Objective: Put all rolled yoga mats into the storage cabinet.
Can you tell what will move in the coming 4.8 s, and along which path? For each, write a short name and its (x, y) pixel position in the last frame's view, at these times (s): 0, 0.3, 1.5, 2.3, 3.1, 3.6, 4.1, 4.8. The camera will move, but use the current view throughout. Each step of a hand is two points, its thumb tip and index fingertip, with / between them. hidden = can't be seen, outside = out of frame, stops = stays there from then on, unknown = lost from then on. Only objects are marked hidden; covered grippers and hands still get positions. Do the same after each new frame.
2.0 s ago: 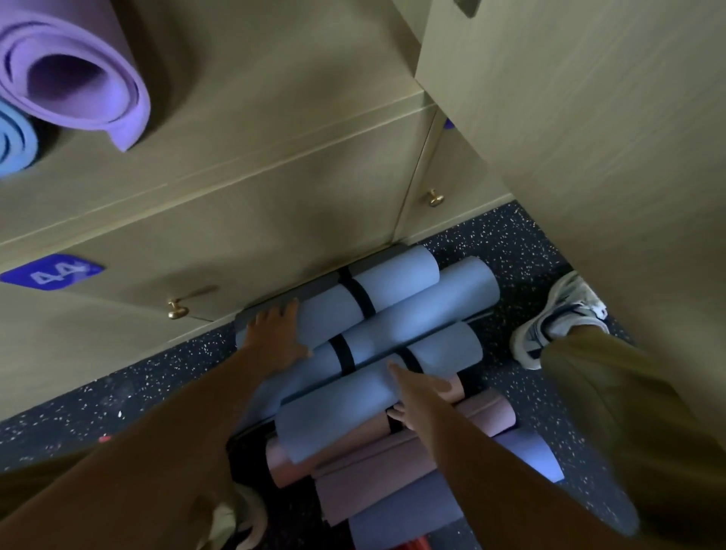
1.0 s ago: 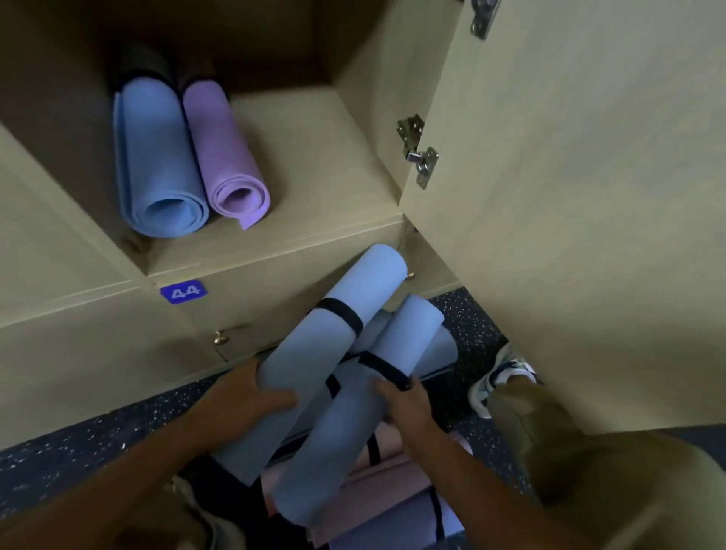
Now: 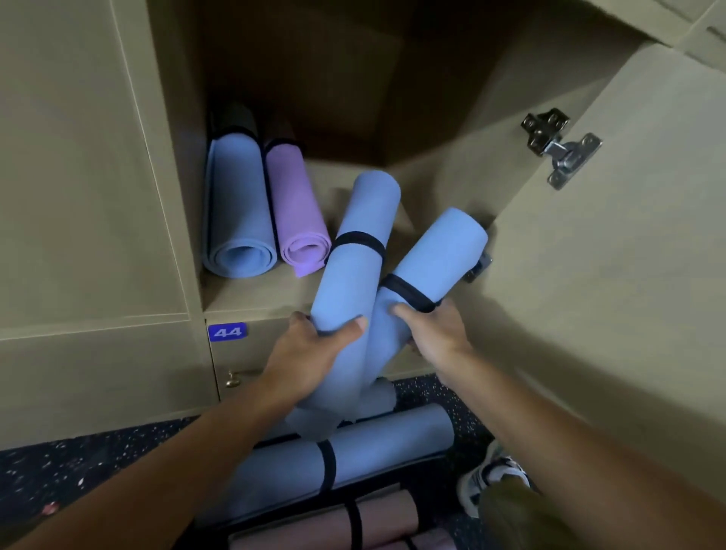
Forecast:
light blue rolled yoga mat: (349, 284) (355, 276) (405, 226) (395, 211) (408, 254) stops
light blue rolled yoga mat: (397, 312) (407, 292) (501, 246) (482, 222) (544, 303) stops
pink rolled mat with teal lining: (327, 525) (327, 525) (327, 525) (327, 525) (327, 525) (333, 531) (326, 533) (361, 529)
left hand: (363, 316)/(321, 325) (362, 313)/(341, 324) (372, 294)/(371, 262) (377, 300)/(361, 259) (343, 449)/(336, 427) (307, 493)/(292, 441) (304, 501)/(294, 436) (321, 496)/(306, 432)
right hand: (391, 306)/(412, 299) (399, 288)/(420, 275) (444, 270)/(448, 271) (401, 281)/(405, 267) (388, 457)/(390, 447) (371, 539)/(378, 495) (364, 545)/(356, 488) (398, 544)/(394, 485)

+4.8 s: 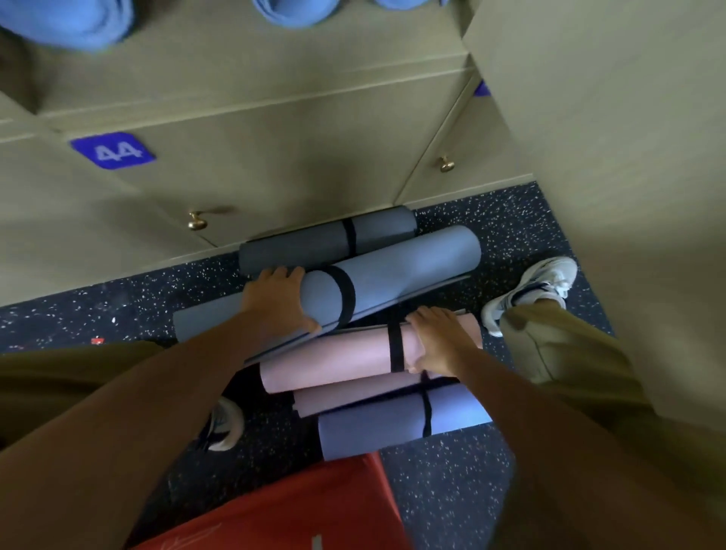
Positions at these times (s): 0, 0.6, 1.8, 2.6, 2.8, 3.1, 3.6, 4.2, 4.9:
large blue rolled yoga mat: (338, 295) (204, 354) (149, 441) (303, 336) (308, 321) (312, 309) stops
pink rolled mat with teal lining: (369, 353) (380, 428) (520, 263) (440, 281) (432, 275) (419, 266) (416, 265) (433, 269) (432, 179)
dark gray rolled yoga mat: (329, 242) (329, 242) (329, 242) (329, 242) (329, 242) (329, 242) (339, 265) (297, 253) (190, 217)
left hand: (322, 329)/(303, 270) (187, 409)/(139, 307) (193, 483)/(104, 370) (284, 378)/(260, 306) (287, 357)/(270, 301) (311, 283)/(289, 253) (326, 286)/(308, 241) (278, 283)/(250, 240) (131, 337)/(90, 293)
right hand: (407, 364)/(406, 314) (446, 429)/(449, 353) (472, 395)/(519, 308) (444, 372)/(475, 321) (447, 352)/(466, 320) (425, 339)/(452, 305) (416, 331)/(440, 307) (431, 346)/(463, 314) (421, 333)/(447, 300)

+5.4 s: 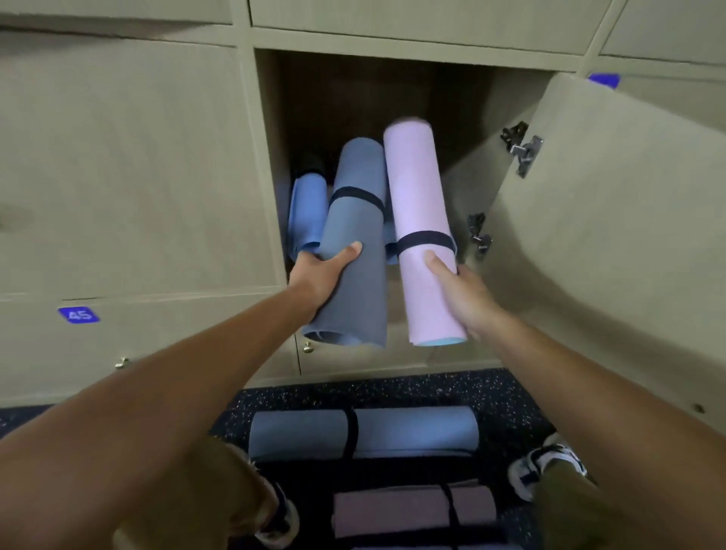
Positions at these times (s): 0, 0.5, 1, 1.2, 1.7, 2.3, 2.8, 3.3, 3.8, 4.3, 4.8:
pink rolled mat with teal lining: (422, 227) (381, 210) (364, 201) (368, 200) (374, 185) (374, 199) stops
dark gray rolled yoga mat: (354, 238) (333, 201) (322, 198) (326, 195) (329, 185) (327, 192) stops
lilac-pink rolled yoga mat: (413, 508) (413, 508) (413, 508) (413, 508) (413, 508) (413, 508) (413, 508) (413, 508) (413, 505) (413, 485) (413, 452)
periwinkle rolled mat with pink lining: (437, 547) (437, 547) (437, 547) (437, 547) (437, 547) (437, 547) (437, 547) (437, 547) outside outside (457, 526)
left hand: (363, 242)/(340, 262) (348, 172)/(305, 176) (348, 216)/(338, 191) (341, 236)/(334, 214) (352, 212)/(345, 189) (359, 284)/(359, 267) (398, 431)/(396, 418) (390, 497)/(381, 468) (389, 532)/(382, 486) (382, 516)/(378, 478) (382, 483)/(375, 444)
right hand: (427, 251)/(429, 266) (382, 192)/(401, 207) (359, 220)/(377, 200) (368, 229)/(382, 205) (385, 207)/(390, 190) (399, 270)/(410, 256) (446, 425)/(453, 411) (447, 542)/(455, 524) outside/(445, 541) outside/(443, 545) (467, 547)/(459, 498)

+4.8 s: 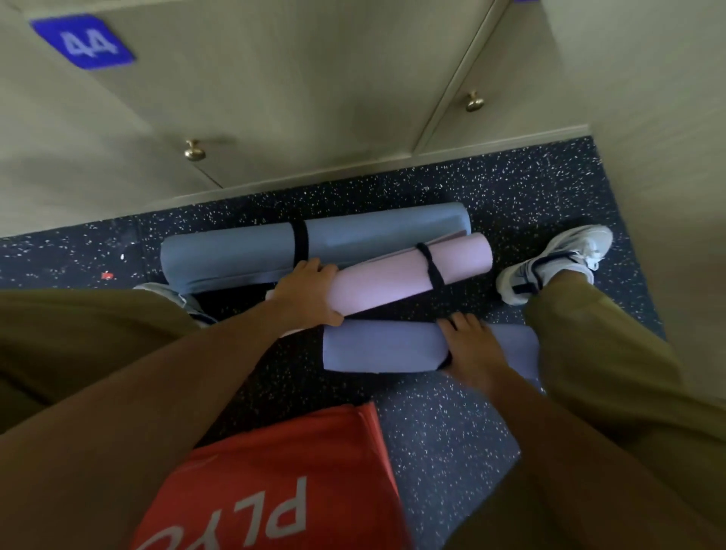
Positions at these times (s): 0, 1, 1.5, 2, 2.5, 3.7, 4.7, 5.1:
lilac-pink rolled yoga mat: (383, 281) (277, 195) hidden hidden hidden hidden hidden hidden
periwinkle rolled mat with pink lining: (431, 347) (426, 326) (431, 233) outside hidden outside hidden hidden
left hand: (342, 322)/(333, 275) (202, 327)/(165, 207) outside unknown
right hand: (440, 367)/(437, 321) (440, 369)/(462, 282) (435, 323)/(498, 216) outside unknown

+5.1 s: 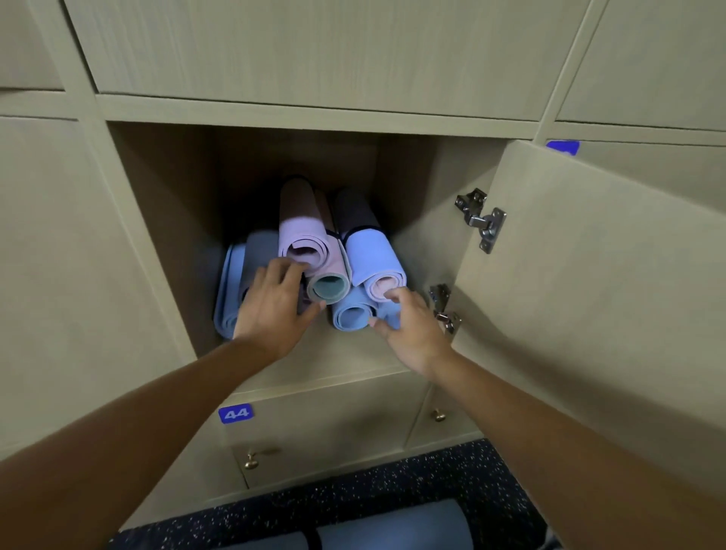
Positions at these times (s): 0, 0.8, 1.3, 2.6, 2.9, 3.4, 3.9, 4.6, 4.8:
large blue rolled yoga mat: (357, 533) (357, 533) (357, 533) (357, 533) (357, 533) (357, 533) outside outside outside
periwinkle rolled mat with pink lining: (368, 247) (407, 313) (407, 313) hidden hidden hidden hidden hidden hidden
wooden cabinet door number 37: (590, 318) (590, 318) (590, 318) (372, 277) (376, 258) (339, 329) stops
left hand: (318, 305)/(305, 270) outside/(326, 548) outside outside outside (299, 549)/(290, 533) (381, 548)/(368, 500) outside/(377, 507) outside/(373, 505)
right hand: (372, 318)/(387, 295) outside outside (170, 527)/(228, 418) (172, 439)/(213, 332) (344, 453)/(341, 380) (448, 469)/(445, 428) (455, 438)/(449, 410) (447, 429)/(442, 404)

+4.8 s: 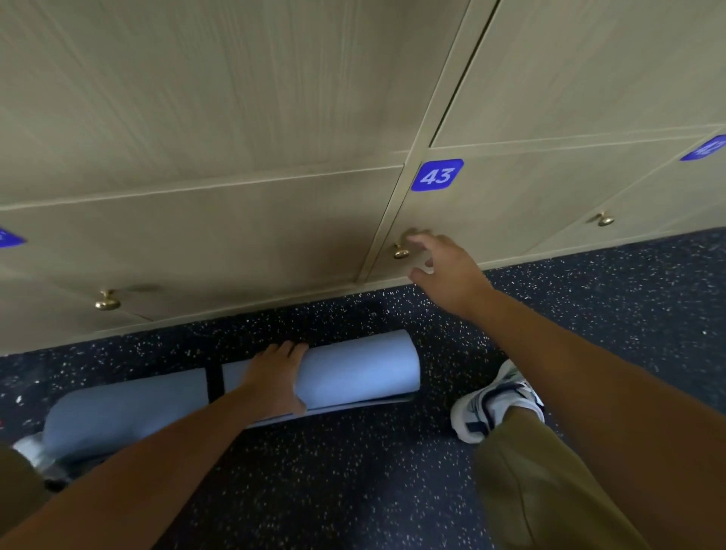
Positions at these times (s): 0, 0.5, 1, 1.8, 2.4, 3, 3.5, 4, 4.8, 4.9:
large blue rolled yoga mat: (233, 392) (209, 366) (236, 360) (328, 347) (452, 411) (559, 337) (657, 332) (569, 347) (511, 290) (505, 281)
wooden cabinet door number 43: (516, 206) (518, 210) (539, 250) (555, 261) (635, 328) (688, 315) outside stops
left hand: (310, 408)/(307, 344) (258, 396)/(240, 318) (250, 401)/(235, 310) (367, 433)/(310, 294) (518, 549)/(440, 340) (617, 410)/(566, 280) (633, 411)/(655, 276) (530, 313)/(588, 267) (570, 293)/(500, 256) (543, 293)/(489, 250)
right hand: (407, 272)/(407, 237) (401, 276)/(396, 250) (437, 321)/(453, 350) (473, 322)/(511, 273) (710, 463)/outside outside outside/(715, 341) (676, 323)/(604, 315) (562, 263)/(524, 269) (552, 260)/(515, 265)

